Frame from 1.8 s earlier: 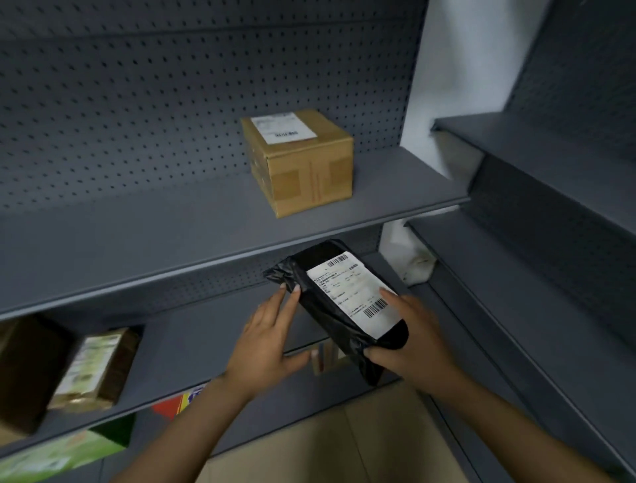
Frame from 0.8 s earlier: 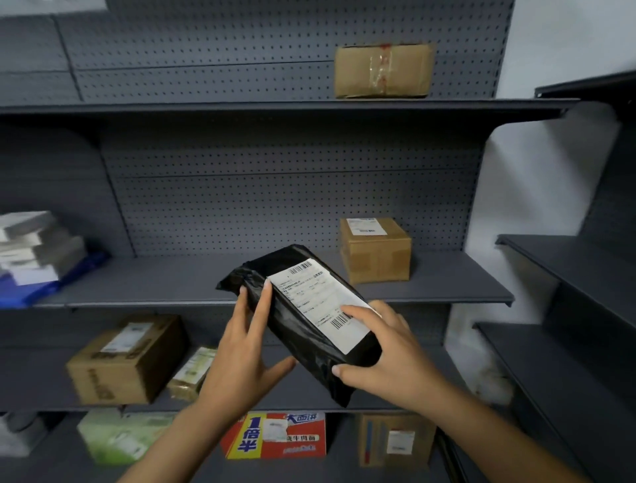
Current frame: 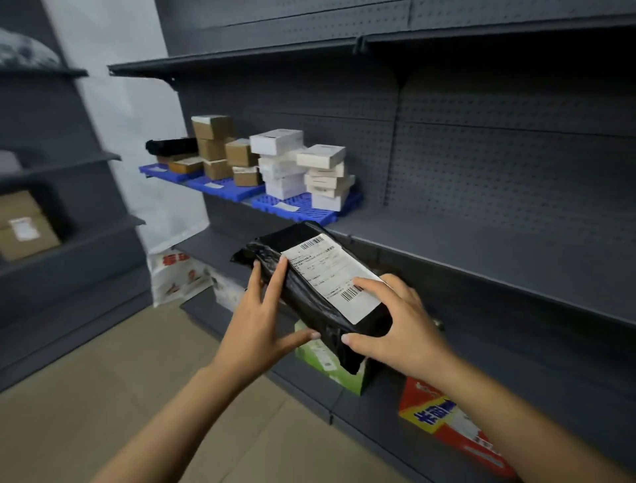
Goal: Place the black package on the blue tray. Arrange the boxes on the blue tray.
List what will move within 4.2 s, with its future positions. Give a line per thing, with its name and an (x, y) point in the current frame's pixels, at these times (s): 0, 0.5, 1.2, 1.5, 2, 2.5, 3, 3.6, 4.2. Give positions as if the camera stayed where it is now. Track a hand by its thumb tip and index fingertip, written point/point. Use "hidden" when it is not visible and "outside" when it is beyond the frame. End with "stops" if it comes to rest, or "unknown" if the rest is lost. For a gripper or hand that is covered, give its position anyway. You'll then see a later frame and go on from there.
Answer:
black plastic package with white label: (318, 287) (221, 241) (143, 193) (128, 176) (158, 156) (184, 154) stops
left hand: (322, 335)/(281, 252) (221, 266)/(184, 217) (143, 207)/(109, 175) (123, 186)/(94, 154) (150, 166)/(134, 138) (168, 161)/(163, 135) (167, 164)/(167, 143) (160, 161)/(162, 143) (161, 157)/(174, 144)
right hand: (344, 340)/(349, 278) (229, 259)/(235, 225) (152, 202)/(151, 179) (131, 184)/(131, 163) (146, 158)/(153, 148) (161, 155)/(170, 147) (158, 154)/(175, 148) (163, 150)/(182, 144) (164, 153)/(179, 141)

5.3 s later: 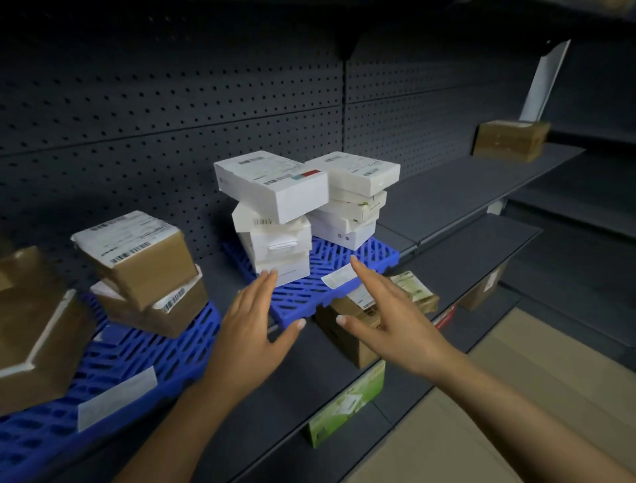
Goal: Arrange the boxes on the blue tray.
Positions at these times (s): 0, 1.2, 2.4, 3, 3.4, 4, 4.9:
white box with red and blue mark: (270, 184) (276, 184) (266, 179) (259, 178) (248, 174) stops
flat white box with barcode on its end: (260, 216) (253, 221) (254, 217) (249, 214) (235, 211) stops
white box with plastic handle: (276, 240) (282, 238) (279, 230) (273, 229) (262, 225) stops
small white box: (281, 267) (289, 265) (294, 256) (288, 251) (282, 243) (284, 236) (283, 230)
left hand: (305, 320)/(274, 265) (289, 277)/(261, 241) (270, 249)/(248, 237) (280, 261)/(253, 251) (275, 253)/(226, 242) (273, 251)/(239, 238) (257, 252)/(239, 240)
right hand: (337, 316)/(350, 252) (292, 247)/(284, 219) (293, 246)/(284, 226) (288, 252)/(280, 217) (282, 246)/(276, 230) (279, 242)/(275, 233) (276, 242)/(277, 241)

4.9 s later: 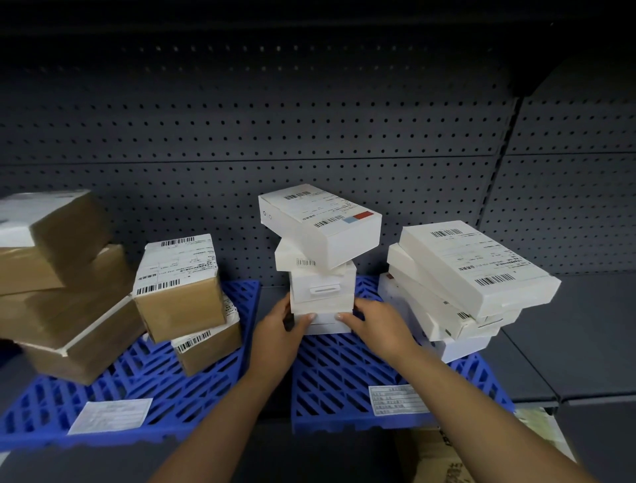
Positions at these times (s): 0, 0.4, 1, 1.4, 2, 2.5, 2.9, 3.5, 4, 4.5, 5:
white box with red and blue mark: (320, 224) (320, 225) (320, 225) (318, 224) (315, 228) (311, 228) (326, 201) (481, 142) (534, 179) (541, 180) (569, 183)
flat white box with barcode on its end: (299, 259) (302, 260) (302, 260) (307, 260) (309, 267) (313, 272) (328, 254) (474, 211) (529, 235) (536, 237) (520, 219)
white box with plastic handle: (323, 286) (323, 289) (323, 289) (323, 289) (322, 287) (319, 288) (329, 270) (460, 237) (506, 263) (511, 265) (502, 259)
left hand: (310, 315)/(298, 292) (316, 319)/(292, 284) (313, 295)/(269, 240) (311, 275)/(284, 227) (273, 227)/(295, 226) (282, 228)/(296, 228) (285, 204)/(319, 205) (439, 135)/(451, 145) (500, 169)/(516, 180) (510, 166)/(509, 173) (566, 154)/(502, 136)
right hand: (336, 311)/(343, 307) (347, 318)/(358, 288) (367, 322)/(385, 266) (355, 267)/(383, 203) (353, 273)/(377, 209) (341, 292)/(338, 230) (357, 279)/(352, 207) (509, 246)/(519, 149) (578, 280)/(565, 183) (582, 264)/(589, 167) outside

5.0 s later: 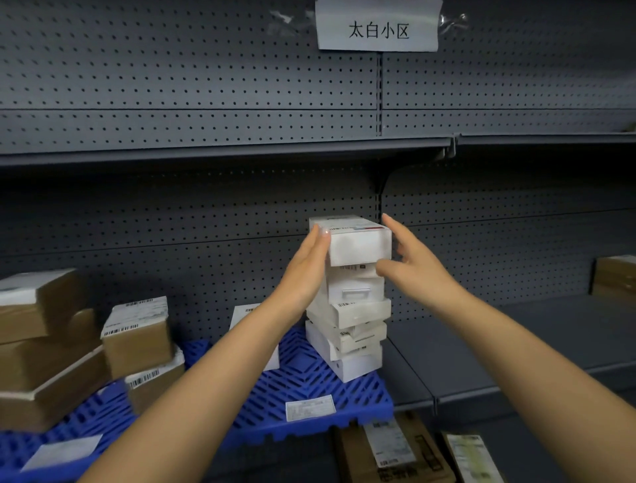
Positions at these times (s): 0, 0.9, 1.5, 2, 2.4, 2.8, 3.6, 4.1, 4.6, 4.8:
white box with red and blue mark: (350, 239) (244, 290) (243, 311) (237, 271) (287, 207) (346, 215) (266, 214) (245, 293) (252, 322) (251, 323)
flat white box with hang tab: hidden hidden hidden hidden (298, 249) (320, 246) (363, 239) stops
left hand: (327, 225)/(319, 219) (230, 280)/(224, 275) (233, 314)/(228, 311) (223, 278)/(234, 273) (265, 208)/(276, 204) (335, 214)/(340, 207) (266, 233)/(246, 212) (249, 318)/(227, 279) (254, 353)/(234, 319) (254, 353)/(233, 318)
right hand: (375, 264)/(380, 211) (255, 307)/(256, 276) (256, 336)/(261, 305) (246, 305)/(257, 260) (302, 241)/(314, 183) (360, 247)/(369, 193) (268, 233)/(283, 189) (250, 319)/(258, 278) (264, 348)/(265, 320) (264, 350)/(263, 319)

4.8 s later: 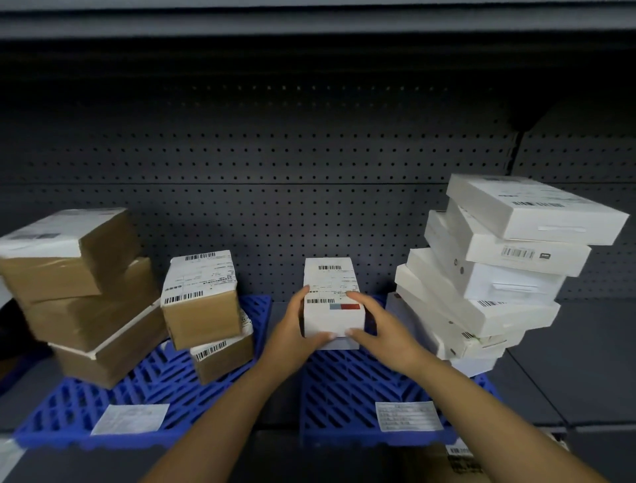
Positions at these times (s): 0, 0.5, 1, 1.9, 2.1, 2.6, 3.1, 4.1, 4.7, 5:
white box with red and blue mark: (332, 296) (332, 303) (330, 298) (336, 312) stops
flat white box with barcode on its end: (521, 248) (521, 248) (521, 248) (521, 248) (521, 248) (521, 248) (521, 248) (510, 248) (341, 276) (331, 297)
flat white box with hang tab: (535, 209) (535, 209) (535, 209) (535, 209) (535, 209) (535, 209) (535, 209) (515, 189) (340, 231) (330, 259)
left hand: (334, 333)/(307, 285) (332, 343)/(306, 295) (328, 335)/(303, 285) (350, 328)/(321, 270) (377, 332)/(356, 260) (476, 318)/(450, 214) (526, 297)/(506, 184) (498, 252)/(521, 191) (327, 277)/(322, 231) (320, 300)/(313, 256)
right hand: (346, 330)/(345, 292) (345, 345)/(347, 297) (347, 337)/(350, 289) (366, 357)/(372, 303) (383, 358)/(387, 299) (504, 359)/(497, 281) (629, 308)/outside (536, 267)/(578, 197) (359, 286)/(354, 228) (346, 305)/(339, 254)

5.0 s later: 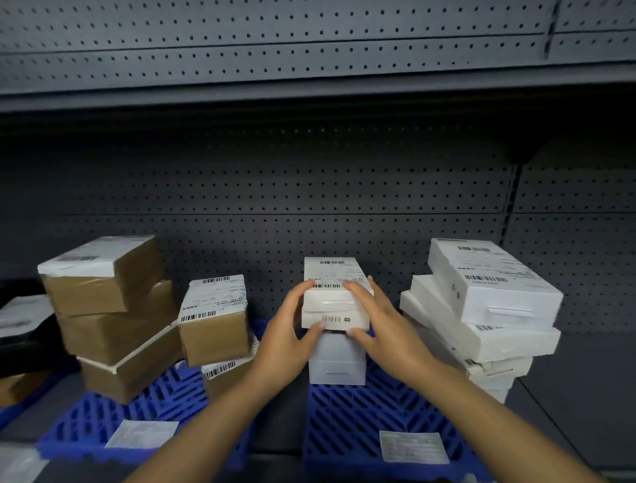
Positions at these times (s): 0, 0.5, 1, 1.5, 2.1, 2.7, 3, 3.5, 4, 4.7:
white box with plastic handle: (494, 284) (494, 284) (494, 284) (494, 284) (494, 284) (494, 284) (494, 284) (503, 283) (494, 285) (479, 258)
wide flat white box: (492, 335) (492, 335) (492, 335) (492, 335) (492, 335) (492, 335) (492, 335) (492, 335) (494, 336) (480, 315)
left hand: (324, 322)/(317, 280) (321, 331)/(303, 288) (325, 327)/(302, 280) (323, 316)/(322, 288) (316, 315)/(308, 281) (326, 308)/(312, 263) (381, 289)/(368, 232) (500, 351)/(472, 269) (506, 343)/(480, 271) (480, 318)/(453, 253)
right hand: (349, 328)/(342, 278) (350, 331)/(343, 286) (347, 326)/(344, 284) (358, 319)/(358, 284) (355, 317)/(353, 285) (358, 308)/(360, 262) (401, 283)/(396, 226) (530, 331)/(514, 263) (521, 342)/(513, 274) (501, 325)/(509, 250)

